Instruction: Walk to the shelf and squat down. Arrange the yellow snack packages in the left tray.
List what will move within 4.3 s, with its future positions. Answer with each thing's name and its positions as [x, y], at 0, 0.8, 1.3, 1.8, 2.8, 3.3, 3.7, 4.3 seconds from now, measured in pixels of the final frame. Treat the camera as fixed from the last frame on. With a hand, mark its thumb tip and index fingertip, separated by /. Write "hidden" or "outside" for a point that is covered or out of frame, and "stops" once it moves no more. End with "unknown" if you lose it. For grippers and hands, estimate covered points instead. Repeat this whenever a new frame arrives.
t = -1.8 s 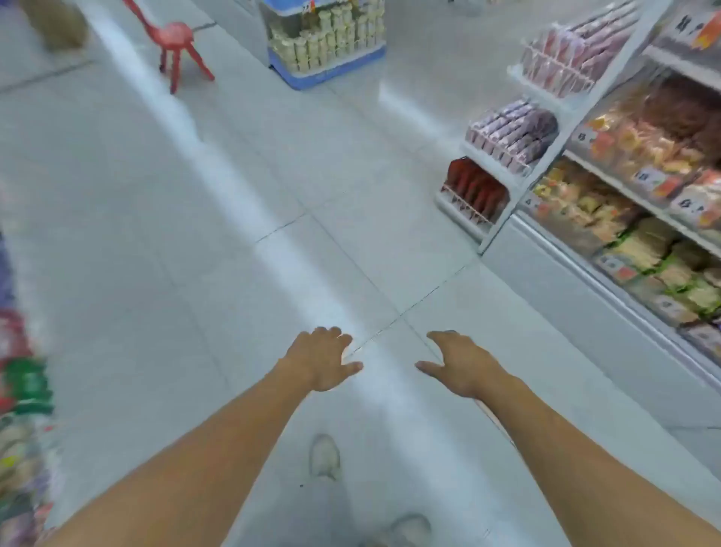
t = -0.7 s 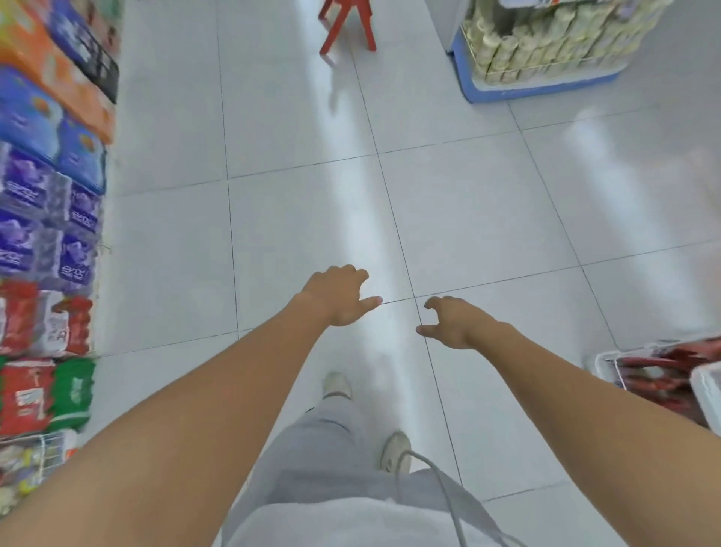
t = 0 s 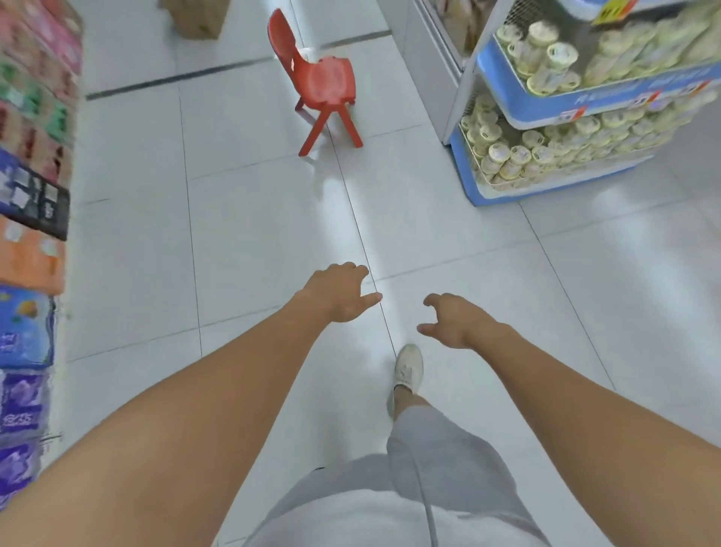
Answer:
left hand: [378, 292]/[363, 272] [341, 24]/[334, 27] outside outside outside outside outside outside
right hand: [420, 324]/[427, 300] [378, 41]/[385, 43] outside outside outside outside outside outside

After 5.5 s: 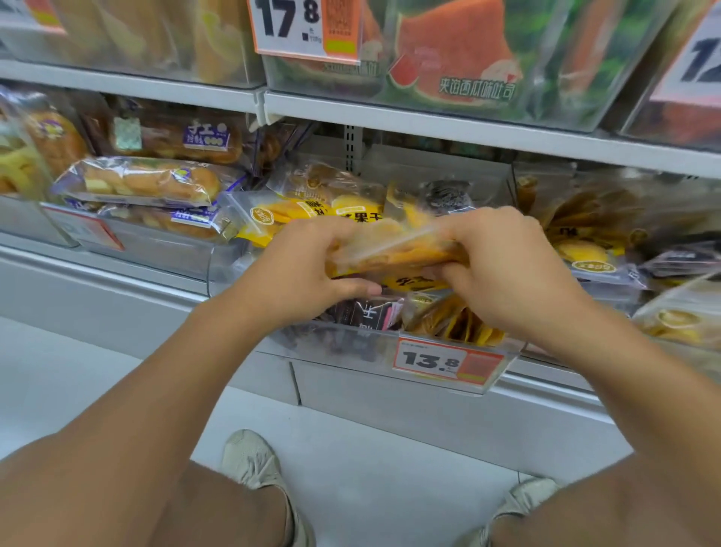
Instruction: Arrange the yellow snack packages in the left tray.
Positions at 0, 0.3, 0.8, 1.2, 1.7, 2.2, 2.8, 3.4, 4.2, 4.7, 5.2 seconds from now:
clear plastic tray with 26.8 price tag: [631, 282] [631, 282] [631, 282] [631, 282] [631, 282] [631, 282] [631, 282] [635, 319] [627, 323] [674, 335] [677, 353]
bunch of yellow dried mango packets: [394, 248] [464, 210] [429, 229] [459, 207] [621, 163] outside outside outside stops
bunch of yellow dried mango packets: [359, 239] [359, 239] [367, 234] [371, 228] [484, 134] [700, 261] [627, 250] [614, 242] [614, 242] [614, 242] [637, 272]
left hand: [384, 294]/[379, 243] [372, 276]/[356, 267] [347, 260]/[351, 253] [359, 247]/[378, 232] [415, 163]/[435, 128] [630, 268]/[671, 268] [640, 285]/[633, 237] [658, 321]/[634, 298] [534, 343]/[579, 318] [541, 380]/[600, 345] [638, 380]/[633, 327]
right hand: [432, 267]/[422, 258] [471, 242]/[454, 214] [447, 254]/[432, 238] [466, 237]/[452, 198] [579, 190]/[575, 162] outside outside/[707, 210] [687, 351]/[703, 357] [651, 349]/[643, 347] [694, 369]/[712, 387] [713, 348]/outside

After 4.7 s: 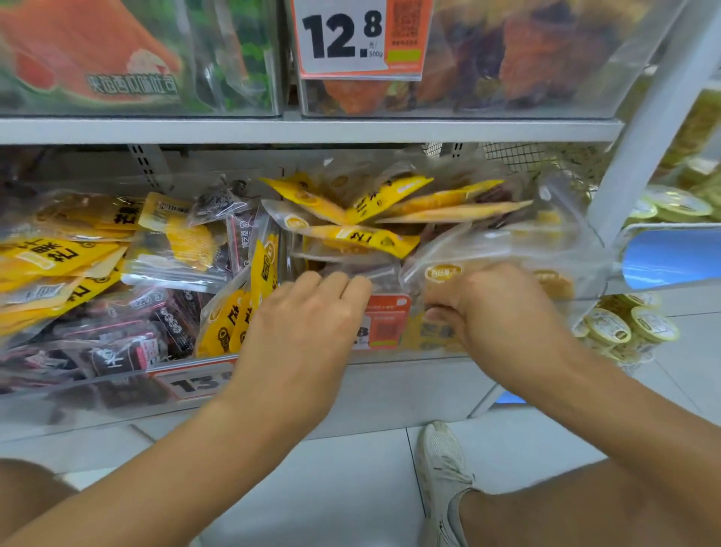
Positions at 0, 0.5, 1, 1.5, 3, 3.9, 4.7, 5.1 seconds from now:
bunch of yellow dried mango packets: [355, 217] [361, 240] [370, 234] [370, 261] stops
bunch of yellow dried mango packets: [45, 265] [45, 265] [45, 265] [45, 265] [329, 204] [337, 225] [379, 224] [388, 218]
yellow dried mango packet: hidden hidden hidden hidden [153, 173] [129, 261] stops
left hand: [319, 362]/[345, 316] [367, 340]/[350, 295] [354, 256]/[350, 232] [73, 294]/[13, 213] [248, 188]/[284, 172] [303, 258]/[296, 225] [359, 252]/[312, 206] [350, 257]/[328, 224]
right hand: [432, 309]/[444, 320] [401, 295]/[398, 251] [390, 236]/[394, 198] [125, 315]/[129, 243] [416, 267]/[377, 250] [380, 227]/[371, 188] [382, 241]/[384, 187] [407, 247]/[399, 207]

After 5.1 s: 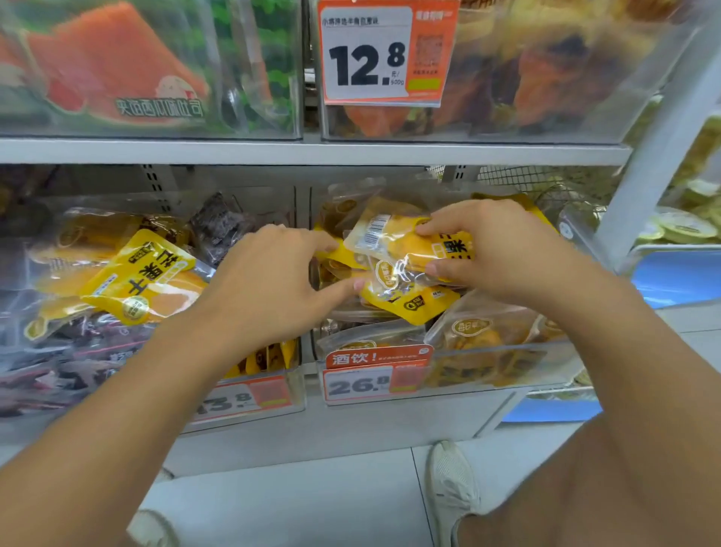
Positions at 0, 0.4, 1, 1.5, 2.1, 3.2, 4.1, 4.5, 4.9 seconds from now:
bunch of yellow dried mango packets: [406, 239] [355, 260] [454, 253] stops
yellow dried mango packet: [149, 280] [161, 278] [177, 276] [166, 297] [188, 308] hidden hidden hidden hidden
bunch of yellow dried mango packets: [268, 355] [268, 355] [268, 355] [237, 347] [227, 312] [375, 240] [372, 252] [360, 255] [338, 262]
left hand: [369, 278]/[343, 243] [234, 248]/[238, 229] [139, 279]/[111, 239] [197, 297]/[185, 274] [219, 392]/[226, 275] [324, 267]/[366, 234] [383, 300]/[378, 234] [365, 293]/[360, 269] [323, 276]/[329, 254]
right hand: [423, 267]/[414, 227] [325, 276]/[318, 239] [264, 356]/[221, 317] [235, 323]/[232, 328] [245, 272]/[238, 277] [441, 238]/[415, 239] [380, 293]/[381, 227] [403, 288]/[360, 248] [376, 265]/[371, 235]

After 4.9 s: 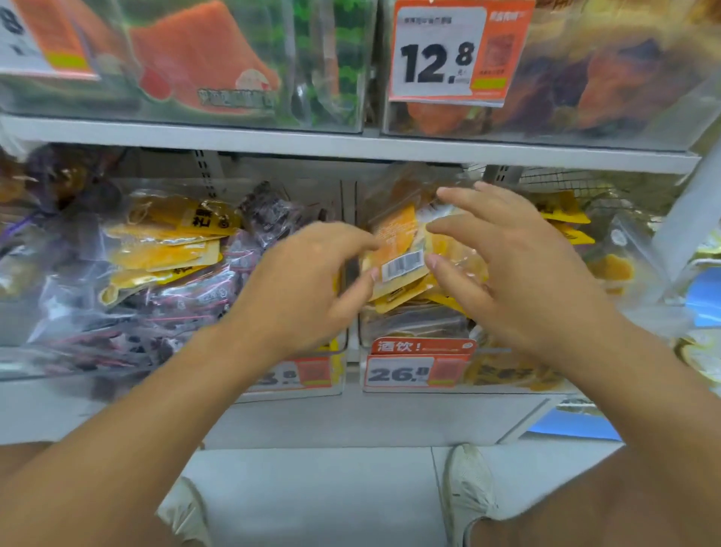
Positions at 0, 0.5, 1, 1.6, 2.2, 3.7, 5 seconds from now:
bunch of yellow dried mango packets: [400, 250] [415, 239] stops
yellow dried mango packet: hidden [319, 280] [300, 290] [184, 238] [180, 237] [324, 265] [544, 237]
yellow dried mango packet: hidden [258, 341] [258, 341] [289, 337] [285, 337] [351, 244] [551, 211]
left hand: [375, 265]/[381, 245] [275, 324]/[266, 299] [329, 312]/[319, 249] [150, 218]/[168, 211] [148, 225]/[165, 219] [307, 188]/[346, 205] [529, 262]/[545, 219]
right hand: [429, 258]/[423, 229] [330, 270]/[308, 260] [296, 250]/[279, 232] [279, 324]/[259, 295] [283, 321]/[297, 325] [364, 235]/[383, 237] [556, 283]/[537, 222]

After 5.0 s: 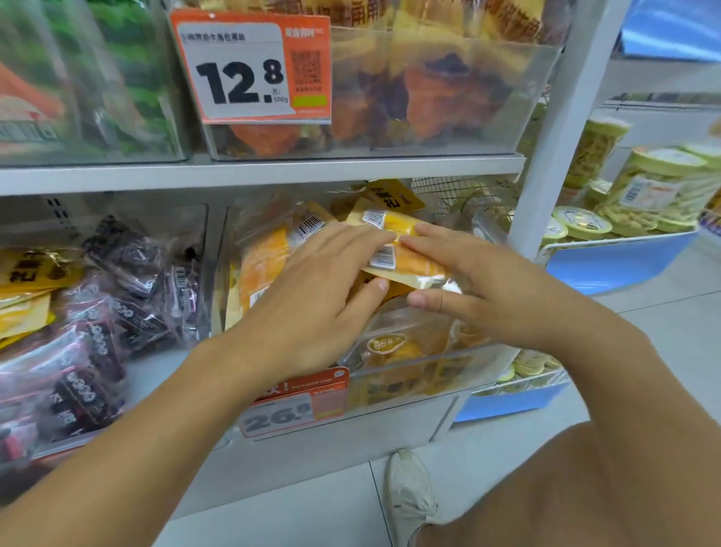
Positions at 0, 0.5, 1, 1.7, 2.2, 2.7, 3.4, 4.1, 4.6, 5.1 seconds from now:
stack of yellow dried mango packets: [28, 291] [28, 291] [49, 293] [35, 273] [190, 318] [363, 256] [344, 262] [317, 271] [321, 258] [302, 254]
left hand: [382, 278]/[396, 232] [296, 278]/[302, 249] outside outside outside [253, 296]/[240, 224] [346, 327]/[302, 220] [266, 313]/[253, 233] [260, 278]/[253, 220] [224, 308]/[239, 296]
right hand: [406, 297]/[392, 234] [429, 237]/[417, 209] outside outside unknown

